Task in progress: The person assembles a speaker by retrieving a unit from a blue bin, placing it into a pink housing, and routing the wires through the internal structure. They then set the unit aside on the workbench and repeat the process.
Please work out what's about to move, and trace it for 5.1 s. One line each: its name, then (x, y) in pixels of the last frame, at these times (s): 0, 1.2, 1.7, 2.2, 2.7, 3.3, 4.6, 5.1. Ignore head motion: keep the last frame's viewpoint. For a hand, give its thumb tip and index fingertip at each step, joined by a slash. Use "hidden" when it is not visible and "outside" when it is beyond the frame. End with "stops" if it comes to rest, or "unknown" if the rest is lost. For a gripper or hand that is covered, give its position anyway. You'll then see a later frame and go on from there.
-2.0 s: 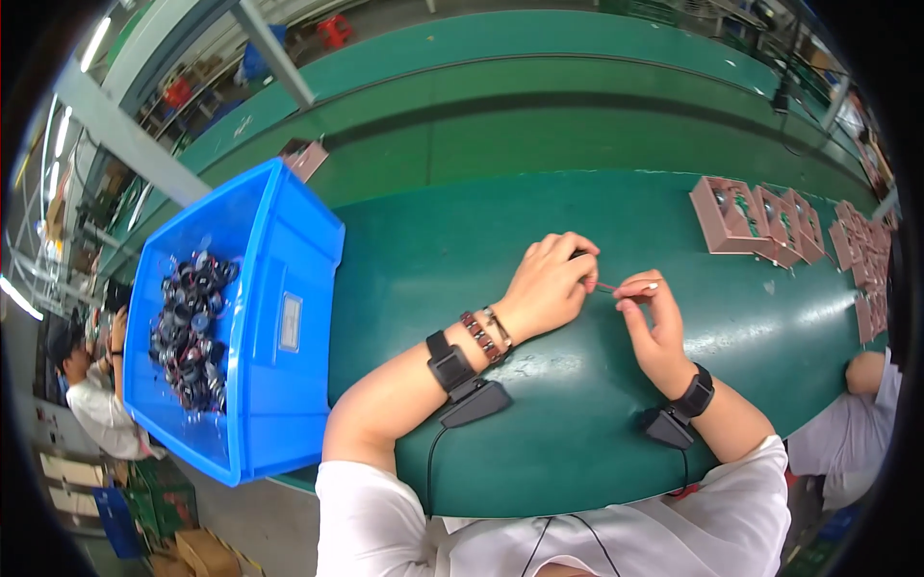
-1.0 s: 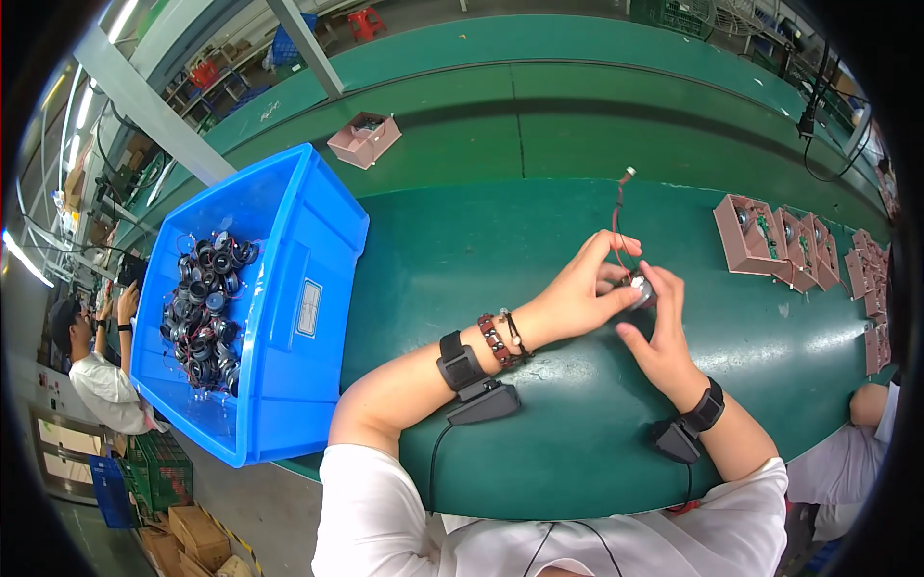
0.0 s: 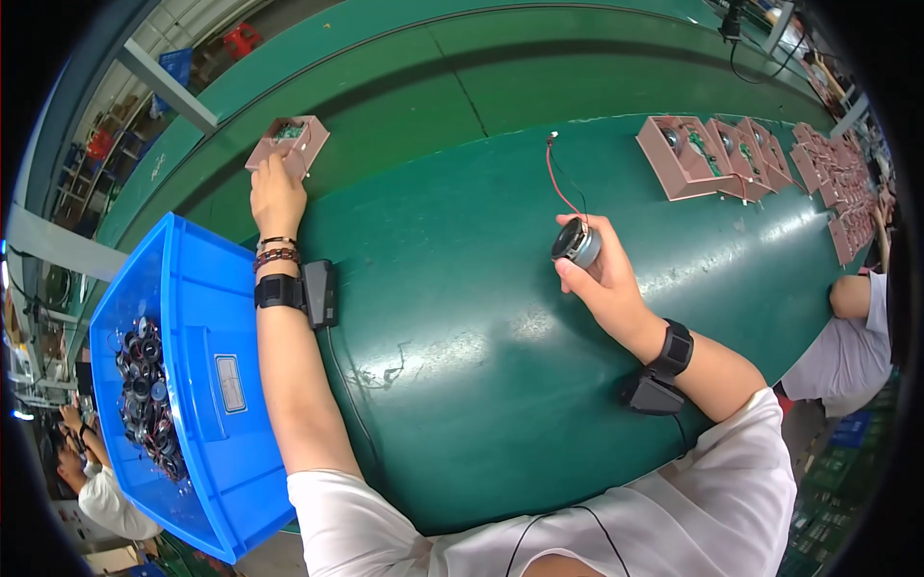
round black speaker with wires: (576, 244) (588, 219) (562, 380) (543, 398) (537, 401) (536, 400) (534, 387) (533, 385)
pink housing with circuit board: (287, 149) (565, 377) (569, 408) (569, 408) (557, 406) (563, 405) (564, 403) (570, 391)
left hand: (297, 176)/(283, 151) (548, 446)/(535, 442) (560, 405)/(534, 344) (550, 438)/(508, 354) (545, 466)/(511, 416) unknown
right hand: (556, 265)/(558, 217) (565, 236)/(575, 180) (563, 407)/(541, 332) (554, 432)/(536, 387) (557, 426)/(546, 382) (558, 421)/(547, 381) (555, 405)/(544, 377) (483, 316)/(461, 308)

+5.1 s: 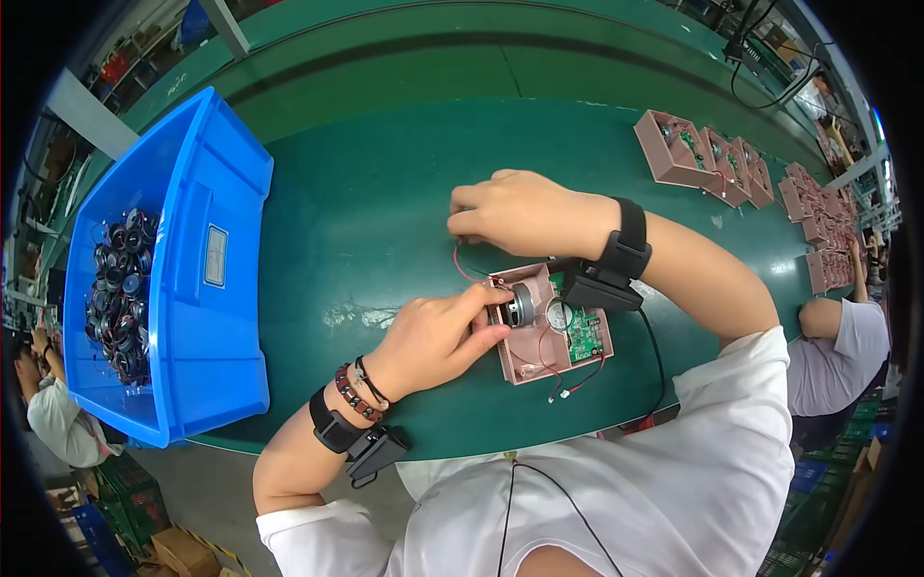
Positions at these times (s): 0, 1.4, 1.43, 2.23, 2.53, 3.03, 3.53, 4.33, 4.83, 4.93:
left hand: (501, 332)/(499, 301) (537, 293)/(536, 290) (536, 295)/(535, 291) (532, 294)/(528, 285) (530, 295)/(528, 287) (528, 292)/(529, 282) (528, 292)/(531, 280) (525, 278)/(526, 271) (517, 288)/(518, 283) (519, 286)/(520, 281)
right hand: (476, 240)/(456, 228) (566, 289)/(567, 281) (567, 288)/(568, 281) (567, 292)/(569, 285) (565, 302)/(567, 297) (564, 300)/(565, 291) (564, 306)/(570, 293) (547, 282)/(550, 273) (538, 286)/(546, 275) (537, 286)/(547, 278)

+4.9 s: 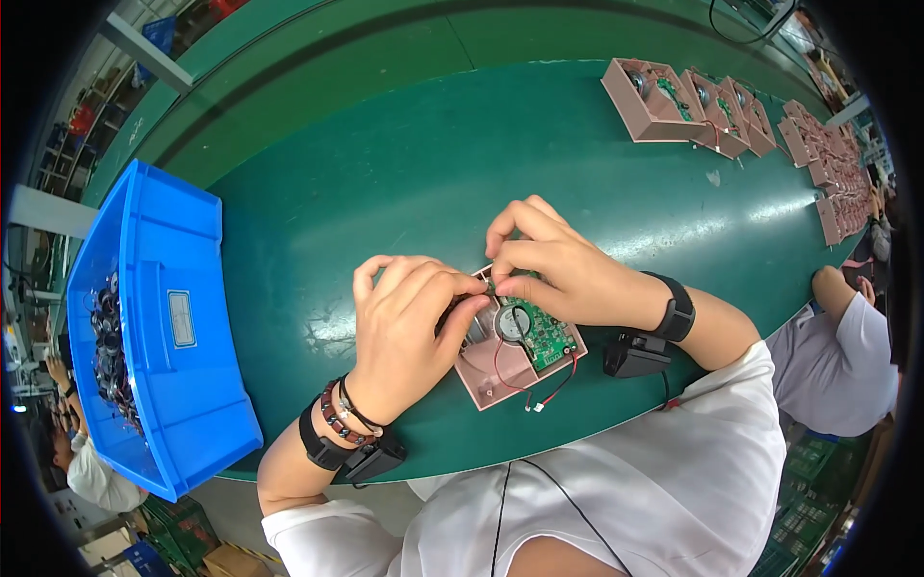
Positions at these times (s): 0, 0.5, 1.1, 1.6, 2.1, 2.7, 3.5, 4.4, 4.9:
left hand: (476, 296)/(475, 293) (479, 295)/(473, 288) (472, 303)/(465, 291) (474, 299)/(469, 289) (454, 317)/(456, 309) (487, 320)/(480, 303) (483, 308)/(471, 277) (469, 287)/(465, 271) (475, 306)/(476, 275)
right hand: (499, 292)/(509, 282) (510, 296)/(521, 286) (525, 284)/(522, 272) (517, 292)/(516, 286) (516, 295)/(518, 288) (513, 295)/(516, 288) stops

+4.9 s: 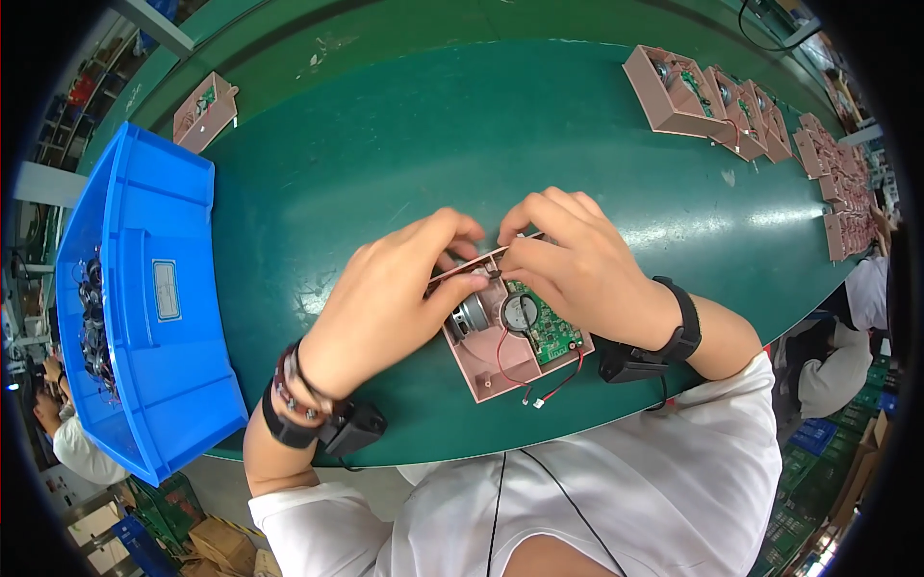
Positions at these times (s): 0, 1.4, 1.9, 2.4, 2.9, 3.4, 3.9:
round black speaker with wires: (466, 314) (549, 248) hidden hidden hidden hidden hidden
pink housing with circuit board: (511, 317) (572, 251) (770, 194) (784, 201) stops
pink housing with circuit board: (205, 113) (205, 113) (306, 41) (319, 35) (358, 18) (477, 185) (466, 309)
left hand: (478, 286)/(480, 252) (323, 151)/(315, 127) (317, 84)/(312, 58) (300, 76)/(303, 66) (352, 47)/(346, 32) (448, 228)/(421, 227) (422, 362)/(410, 360)
right hand: (514, 272)/(520, 266) (559, 330)/(562, 321) (766, 224)/(772, 212) (495, 188)/(495, 171) (434, 180)/(438, 176) (530, 80)/(527, 81) (511, 192)/(498, 188)

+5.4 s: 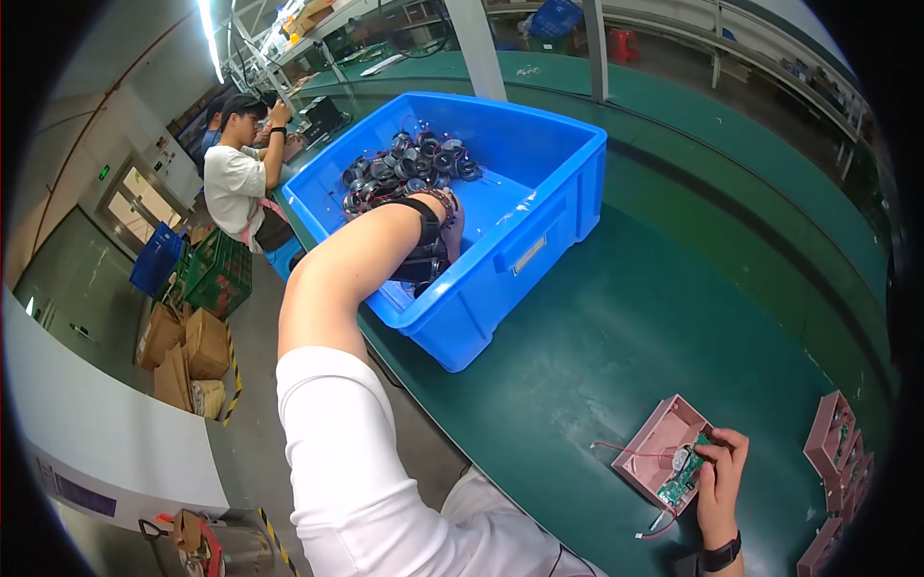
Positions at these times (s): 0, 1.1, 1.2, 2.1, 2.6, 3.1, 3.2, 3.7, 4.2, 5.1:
pink housing with circuit board: (670, 454) (664, 449) (663, 452) (657, 473) (657, 473) (657, 473) (658, 470) (649, 473) (647, 475) (645, 481)
round black speaker with wires: hidden (413, 102) (405, 73) (690, 446) (681, 442) (697, 448) (689, 441) (653, 447) (652, 449) (645, 455)
left hand: (447, 263)/(439, 255) (421, 109)/(411, 100) (425, 79)/(409, 77) (673, 464)/(693, 424) (676, 454)/(696, 406) (636, 461)/(668, 394) (618, 465)/(656, 395) (597, 498)/(651, 411) (595, 499)/(644, 429) (601, 465)/(630, 459)
right hand: (706, 465)/(698, 455) (692, 463)/(689, 448) (694, 465)/(691, 449) (698, 482)/(753, 434) (661, 469)/(690, 430) (668, 473)/(710, 432) (664, 467)/(702, 425) (636, 477)/(668, 438) (634, 480)/(665, 443) (628, 482)/(657, 450)

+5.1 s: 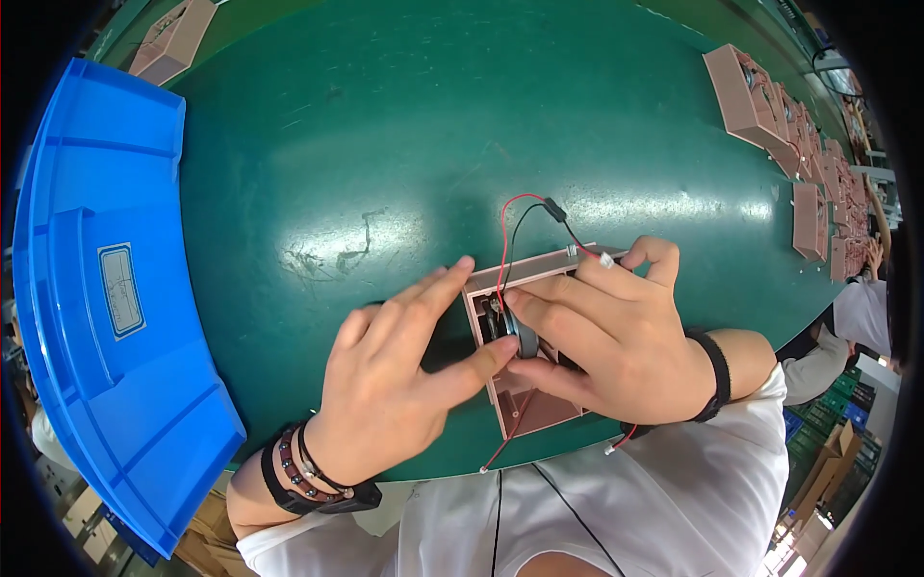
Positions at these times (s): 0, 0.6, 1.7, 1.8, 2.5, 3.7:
pink housing with circuit board: (173, 40) (173, 40) (173, 40) (173, 40) outside (440, 21)
left hand: (468, 375)/(498, 342) (479, 309)/(515, 282) (459, 31)/(458, 3) outside outside (463, 71)/(453, 43)
right hand: (524, 365)/(525, 308) (572, 252)/(591, 239) (573, 183)/(582, 175) (562, 175)/(570, 168) (556, 264)/(570, 259) (595, 280)/(601, 276)

